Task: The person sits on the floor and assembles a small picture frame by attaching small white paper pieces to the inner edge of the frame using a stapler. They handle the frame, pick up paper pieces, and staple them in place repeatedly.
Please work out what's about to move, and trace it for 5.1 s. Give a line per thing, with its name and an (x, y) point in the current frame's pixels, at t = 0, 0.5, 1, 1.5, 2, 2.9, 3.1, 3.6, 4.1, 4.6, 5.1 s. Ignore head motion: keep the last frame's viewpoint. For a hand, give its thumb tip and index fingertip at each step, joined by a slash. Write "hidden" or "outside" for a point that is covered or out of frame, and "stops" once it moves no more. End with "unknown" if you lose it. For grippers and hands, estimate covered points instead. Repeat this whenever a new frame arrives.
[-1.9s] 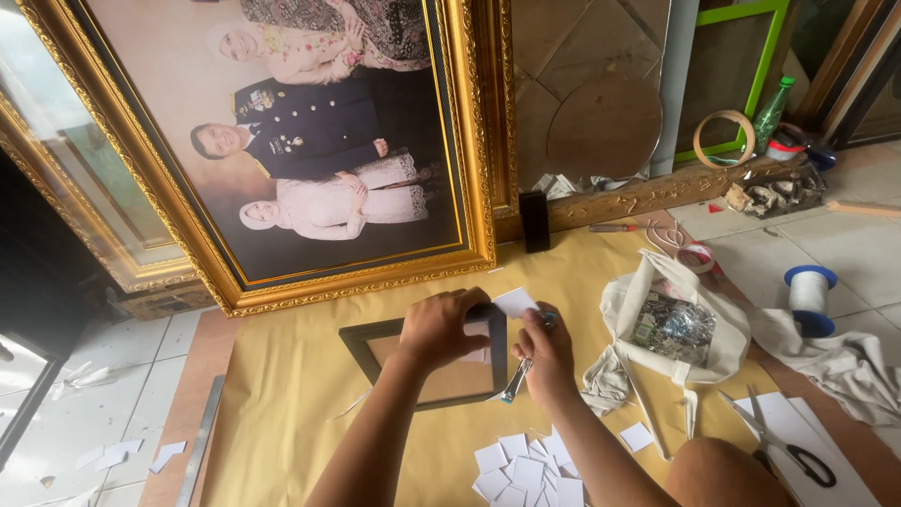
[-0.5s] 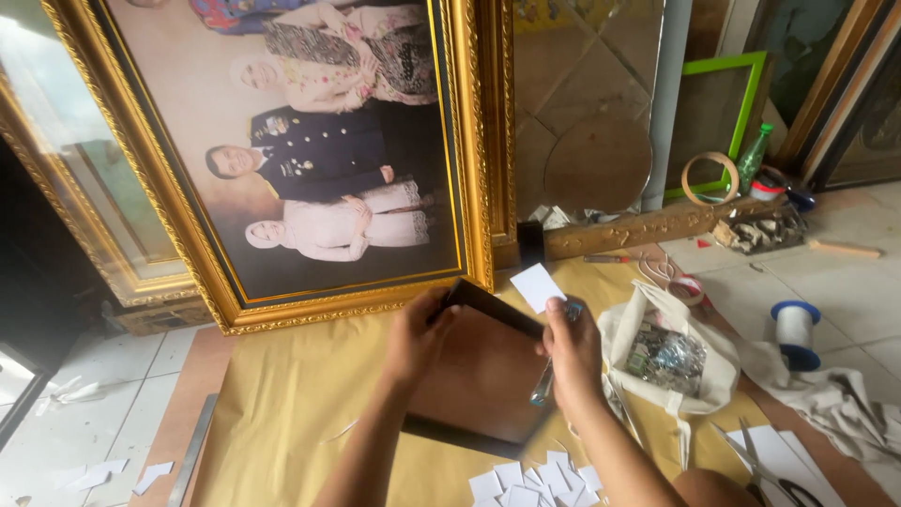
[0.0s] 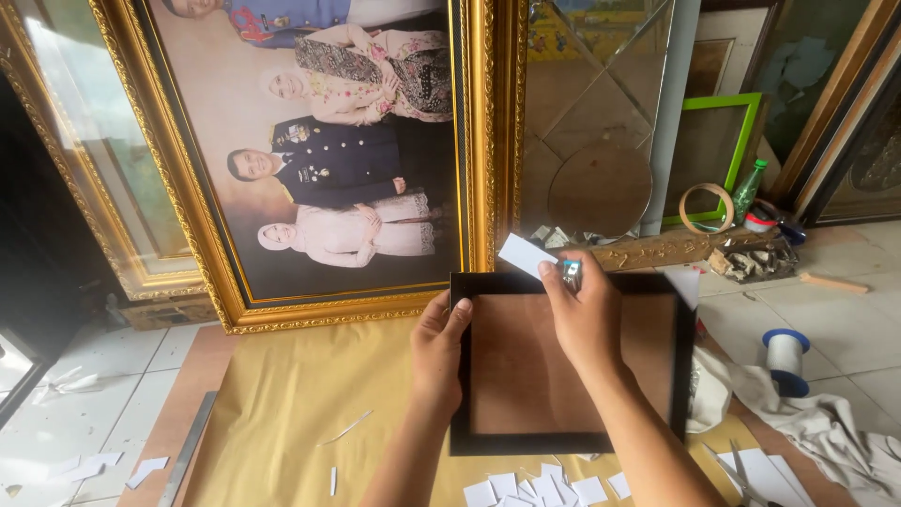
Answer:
small black picture frame: (570, 363) (407, 386) (423, 391) (428, 394) (426, 389) stops
blue and silver stapler: (570, 276) (538, 396) (526, 395) (513, 390) (510, 388) (512, 387) (512, 376) (513, 358) (512, 352) stops
white paper piece: (527, 256) (515, 327) (517, 330) (488, 340) (514, 324) (512, 329) (490, 330) (482, 334) (481, 330) stops
left hand: (465, 300)/(464, 288) (456, 339)/(449, 336) (482, 324)/(463, 354) (466, 322)/(475, 324) (470, 351)/(476, 333) (467, 346)/(471, 330) (466, 347)/(470, 327) stops
right hand: (544, 266)/(557, 262) (526, 338)/(530, 340) (527, 340)/(530, 345) (502, 344)/(503, 348) (524, 332)/(520, 332) (506, 340)/(516, 346) (494, 342)/(506, 345) (491, 344)/(500, 352) (489, 334)/(499, 346) stops

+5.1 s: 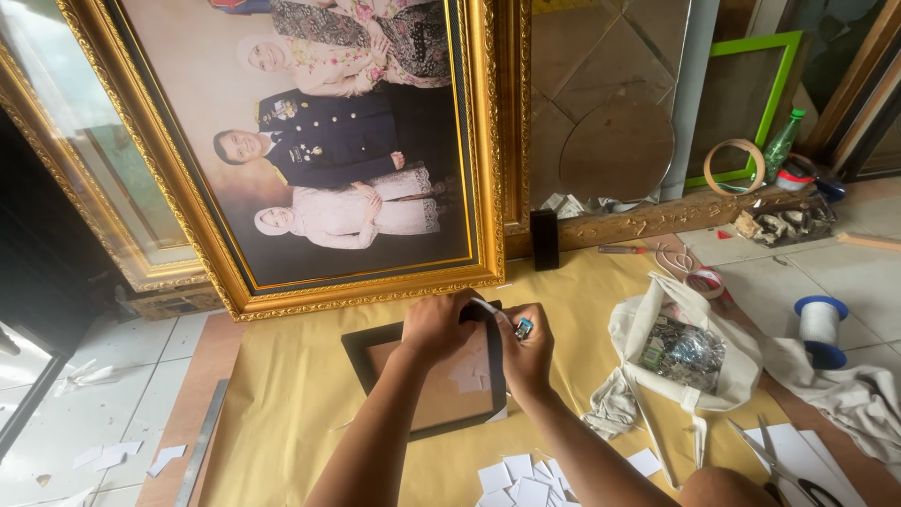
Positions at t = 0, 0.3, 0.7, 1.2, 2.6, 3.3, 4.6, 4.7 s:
blue and silver stapler: (522, 331) (538, 321) (514, 305) (514, 311) (525, 378) (529, 336) (506, 345) (508, 338)
white paper piece: (487, 307) (511, 296) (489, 308) (494, 312) (502, 322) (494, 315) (488, 315) (487, 315)
left hand: (474, 327)/(474, 306) (467, 328)/(477, 301) (457, 326)/(477, 302) (457, 325)/(479, 302) (470, 301)/(477, 283) (490, 327)/(479, 317) (491, 318)/(473, 323) (490, 318)/(472, 322)
right hand: (499, 311)/(511, 326) (514, 308)/(518, 308) (493, 304)/(492, 301) (498, 304)/(495, 305) (503, 330)/(505, 329) (504, 329)/(512, 315) (493, 338)/(503, 310) (494, 326)/(501, 309)

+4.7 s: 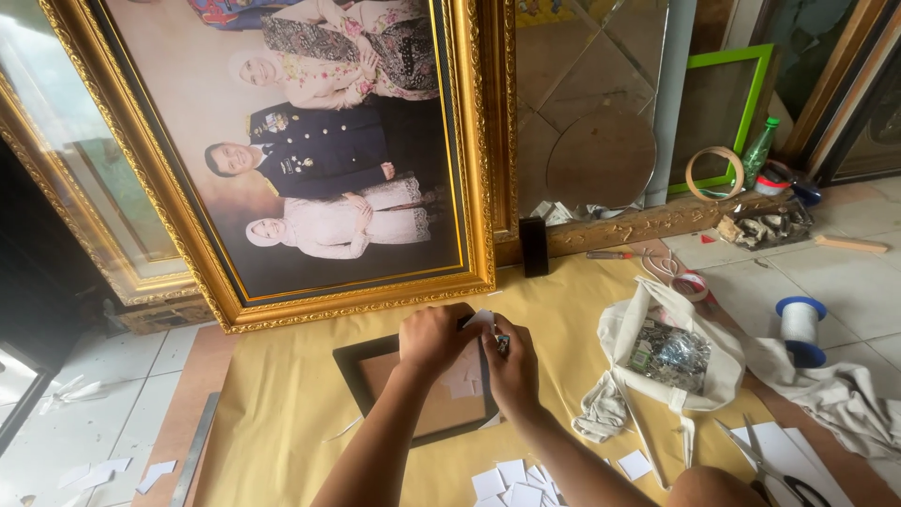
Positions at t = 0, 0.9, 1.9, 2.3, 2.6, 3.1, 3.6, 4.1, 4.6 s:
small black picture frame: (422, 383) (435, 451) (439, 505) (430, 495) (421, 434) (432, 413) stops
blue and silver stapler: (501, 344) (540, 393) (537, 502) (529, 490) (537, 409) (540, 360) (548, 394) (544, 392) (534, 391)
white paper piece: (480, 321) hidden outside (544, 506) (497, 419) (503, 384) stops
left hand: (483, 324)/(465, 329) (524, 424)/(514, 420) outside/(531, 506) (506, 503)/(509, 505) (489, 427)/(482, 413) (502, 385)/(491, 377) (496, 371)/(491, 370) (497, 371)/(490, 369) (490, 374)/(493, 351)
right hand: (487, 332)/(493, 315) (542, 407)/(527, 385) outside/(531, 486) outside/(520, 479) (517, 426)/(508, 407) (510, 374)/(509, 370) (513, 369)/(512, 368) (504, 357)/(506, 367) (500, 355)/(502, 366)

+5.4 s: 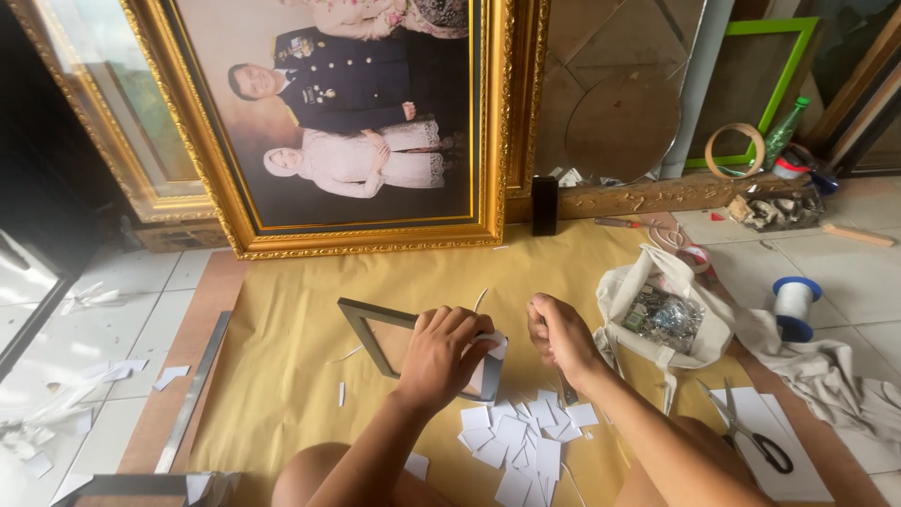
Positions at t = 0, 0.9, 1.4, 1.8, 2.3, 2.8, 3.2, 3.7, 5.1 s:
small black picture frame: (422, 349) (406, 374) (407, 372) (409, 365) (425, 353) (491, 338) (430, 352) (427, 366) (427, 362)
blue and silver stapler: (558, 363) (490, 381) (490, 380) (489, 373) (514, 342) (603, 365) (532, 391) (518, 407) (575, 353)
white paper piece: (496, 345) (479, 392) (481, 390) (486, 382) (488, 347) (582, 320) (511, 374) (506, 389) (510, 391)
white paper piece: hidden hidden hidden hidden hidden hidden hidden (509, 413) (552, 360)
left hand: (495, 342)/(488, 334) (486, 400)/(479, 384) (485, 395)/(480, 382) (494, 386)/(492, 356) (473, 352)/(465, 307) (434, 320)/(424, 341) (472, 335)/(441, 334) (472, 348)/(436, 351) (516, 322)/(503, 328)
right hand: (532, 297)/(530, 320) (486, 406)/(474, 365) (486, 400)/(474, 368) (486, 390)/(478, 363) (494, 354)/(491, 337) (589, 321)/(584, 313) (517, 400)/(524, 401) (519, 426)/(517, 411) (561, 357)/(571, 355)

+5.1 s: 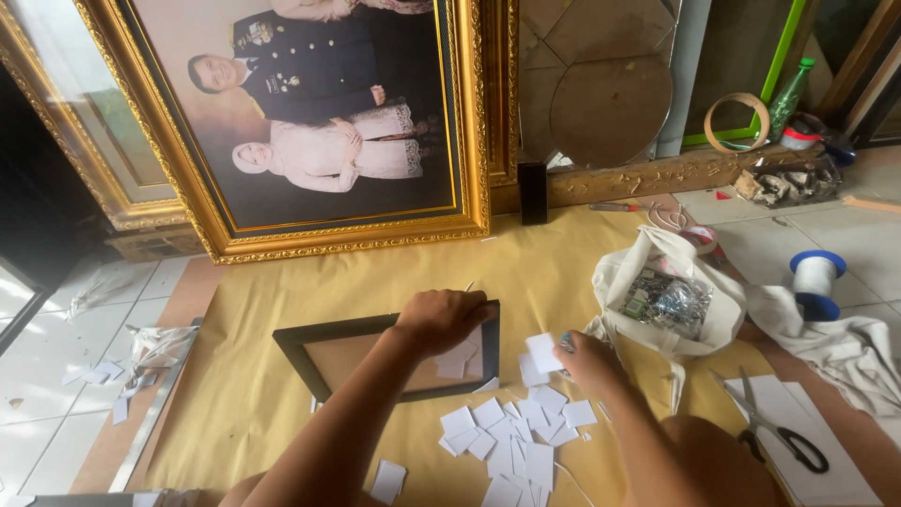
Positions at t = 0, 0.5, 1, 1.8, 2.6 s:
blue and silver stapler: (569, 344) (556, 336) (536, 319) (536, 318) (515, 340)
white paper piece: (543, 352) (555, 274) (492, 311) (488, 305) (490, 300)
left hand: (492, 306)/(481, 315) (475, 345)/(489, 299) (476, 339)/(479, 301) (485, 320)/(480, 304) (491, 309)/(469, 306)
right hand: (552, 348)/(565, 346) (547, 286)/(563, 275) (502, 321)/(514, 313) (500, 319)/(516, 299) (505, 335)/(510, 305)

